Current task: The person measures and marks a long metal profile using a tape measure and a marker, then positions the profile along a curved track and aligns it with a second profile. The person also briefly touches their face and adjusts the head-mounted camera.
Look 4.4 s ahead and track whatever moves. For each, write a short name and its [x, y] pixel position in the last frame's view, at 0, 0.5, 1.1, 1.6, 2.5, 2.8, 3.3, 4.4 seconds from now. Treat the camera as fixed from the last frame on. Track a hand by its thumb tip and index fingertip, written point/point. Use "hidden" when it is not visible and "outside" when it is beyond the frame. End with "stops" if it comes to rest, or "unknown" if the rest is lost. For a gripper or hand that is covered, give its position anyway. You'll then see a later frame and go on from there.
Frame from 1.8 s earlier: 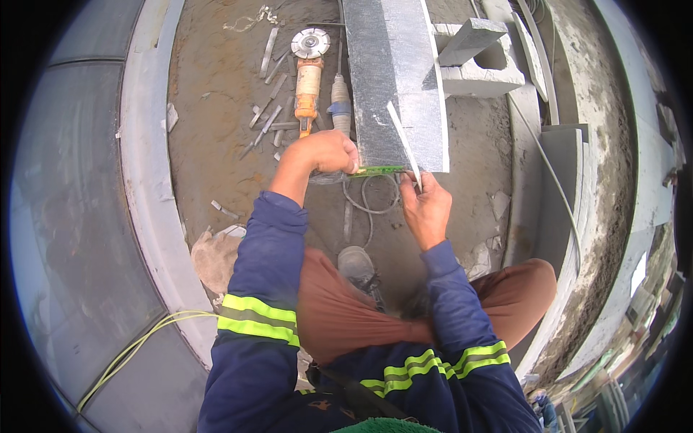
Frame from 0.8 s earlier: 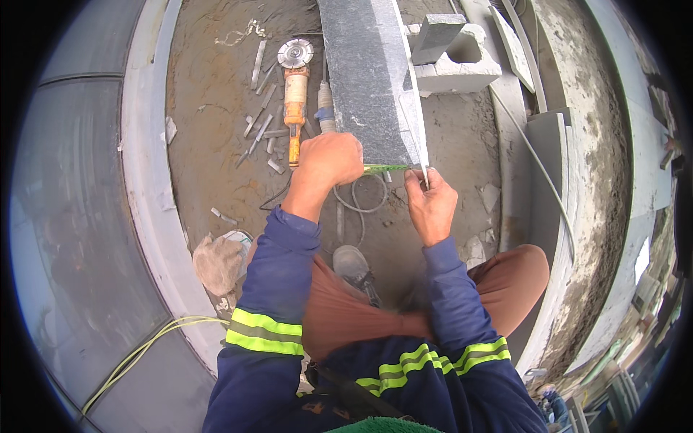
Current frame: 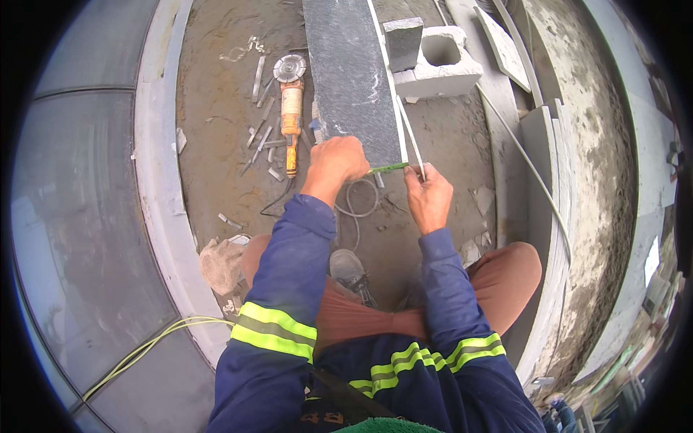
tape measure with green blade: [364, 170] [360, 171] [362, 167] [365, 164] [367, 194] [357, 218] [374, 232] [375, 233]
flat gray marking strip: [412, 137] [412, 136] [415, 134] [447, 139] [449, 151] [437, 156] stops
left hand: [351, 165]/[349, 158] [357, 164]/[351, 155] [359, 163]/[354, 154] [361, 161]/[357, 153] [356, 194]/[359, 191] [345, 214]/[349, 214] [360, 225]/[368, 221] [362, 225]/[370, 222]
right hand: [410, 170]/[414, 172] [410, 171]/[414, 172] [411, 168]/[416, 168] [429, 150]/[413, 150] [394, 154]/[402, 161] [380, 156]/[391, 161] stops

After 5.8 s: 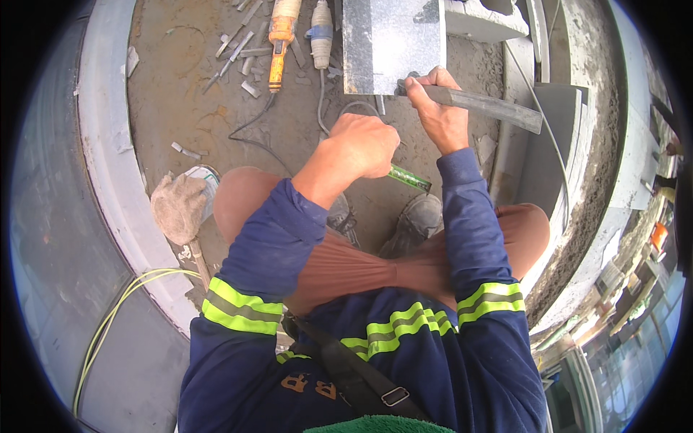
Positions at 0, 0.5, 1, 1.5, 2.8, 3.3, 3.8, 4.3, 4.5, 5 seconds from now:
tape measure with green blade: [388, 168] [390, 167] [393, 168] [394, 170] [349, 251] outside outside [292, 307] [310, 150] [352, 103]
flat gray marking strip: [473, 103] [474, 101] [473, 98] [476, 95] [510, 234] [539, 352] outside [447, 357] [510, 202] [479, 136]
left hand: [375, 159]/[381, 155] [377, 158]/[383, 154] [380, 158]/[385, 155] [382, 161]/[387, 157] [384, 242]/[382, 242] outside outside [322, 350]/[324, 277] [322, 153]/[323, 141] [364, 99]/[330, 99]
right hand: [408, 82]/[420, 92] [409, 82]/[421, 92] [407, 89]/[420, 94] [410, 85]/[422, 94] [487, 197]/[470, 206] [514, 354]/[495, 357] unknown

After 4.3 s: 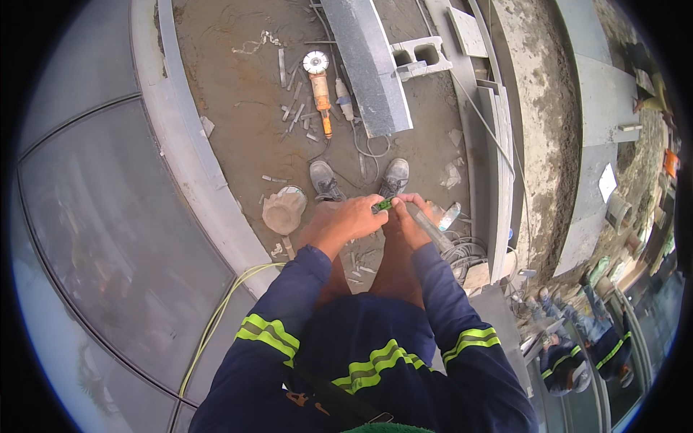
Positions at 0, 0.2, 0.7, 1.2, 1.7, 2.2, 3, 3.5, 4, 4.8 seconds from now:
tape measure with green blade: [370, 211] [362, 166] [372, 136] [379, 133] [382, 132] [381, 132] [373, 128] [375, 129] [375, 129] [368, 173]
flat gray marking strip: [426, 224] [454, 165] [440, 135] [441, 130] [435, 133] [434, 135] [429, 139] [428, 143] [425, 139] [411, 188]
left hand: [381, 214]/[378, 201] [367, 166]/[365, 160] [378, 135]/[361, 136] [384, 132]/[362, 140] [386, 131]/[362, 140] [389, 131]/[362, 139] [383, 129]/[356, 125] [384, 131]/[355, 127] [384, 130]/[357, 128] [371, 167]/[362, 172]
right hand: [398, 200]/[399, 199] [428, 144]/[428, 146] [415, 128]/[418, 130] [414, 125]/[416, 127] [411, 126]/[414, 127] [411, 126]/[413, 126] [412, 120]/[415, 116] [412, 125]/[415, 121] [412, 122]/[414, 118] [392, 170]/[395, 160]

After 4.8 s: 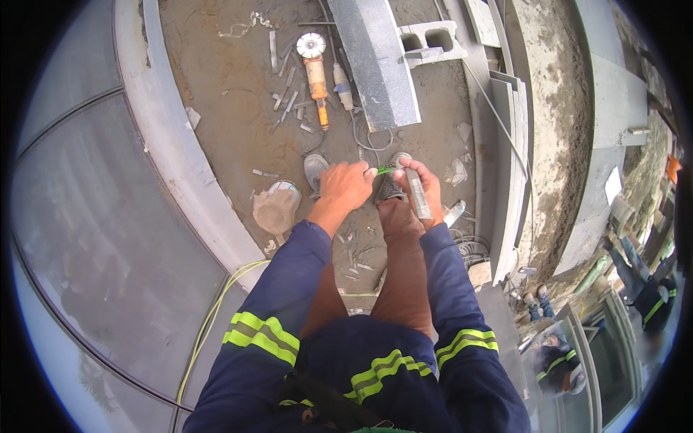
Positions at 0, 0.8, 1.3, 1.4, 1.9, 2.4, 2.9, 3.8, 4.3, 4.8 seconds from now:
tape measure with green blade: [368, 175] [373, 122] [378, 121] [378, 121] [381, 121] [383, 121] [383, 120] [382, 121] [383, 121] [388, 135]
flat gray marking strip: [417, 194] [424, 128] [417, 123] [422, 123] [433, 127] [443, 166] [446, 156] [435, 130] [435, 130] [456, 145]
left hand: [373, 169]/[362, 174] [375, 123]/[362, 122] [385, 122]/[359, 123] [388, 123]/[360, 124] [387, 124]/[363, 124] [387, 124]/[362, 123] [387, 124]/[362, 124] [390, 124]/[362, 123] [391, 123]/[361, 124] [395, 140]/[369, 143]
right hand: [396, 173]/[400, 161] [417, 115]/[419, 112] [413, 114]/[417, 110] [413, 115]/[416, 111] [415, 116]/[417, 111] [421, 156]/[420, 154] [425, 138]/[427, 137] [414, 116]/[418, 111] [414, 116]/[418, 111] [427, 129]/[430, 126]

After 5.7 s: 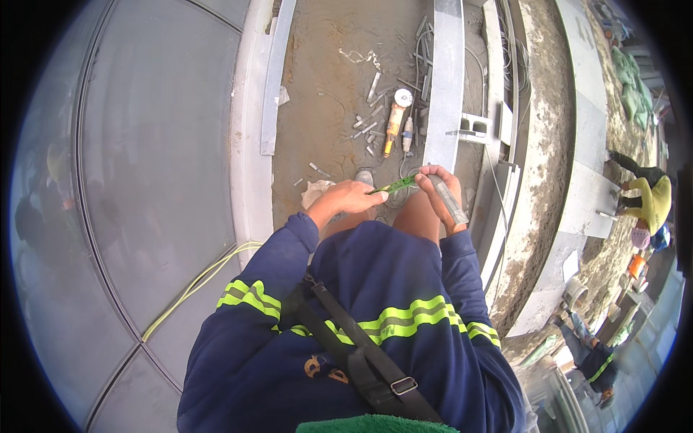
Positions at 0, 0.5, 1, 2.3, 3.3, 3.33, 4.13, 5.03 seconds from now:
tape measure with green blade: [374, 193] [313, 146] [313, 19] outside outside stops
flat gray marking strip: [446, 198] [460, 186] [472, 109] outside outside stops
left hand: [388, 195]/[365, 204] [324, 141]/[312, 157] [330, 8]/[316, 26] outside outside stops
right hand: [419, 178]/[422, 173] [444, 168]/[443, 169] [440, 90]/[439, 94] outside outside stops

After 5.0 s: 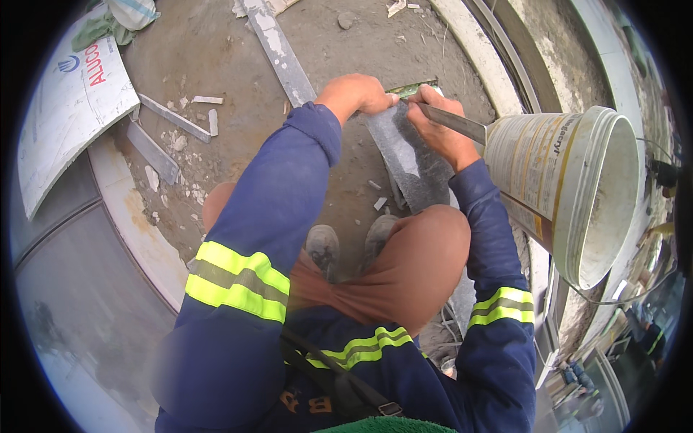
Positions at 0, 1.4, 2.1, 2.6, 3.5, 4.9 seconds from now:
tape measure with green blade: [388, 93] [363, 111] [328, 201] [325, 419] hidden hidden
flat gray marking strip: [447, 119] [437, 149] [461, 141] [447, 432] outside outside
left hand: [397, 99]/[364, 104] [379, 107]/[369, 120] [350, 145]/[349, 161] [384, 387]/[371, 375] unknown
right hand: [413, 108]/[417, 103] [412, 119]/[419, 120] [428, 116]/[429, 112] [444, 415]/[425, 397] outside outside/[335, 431]

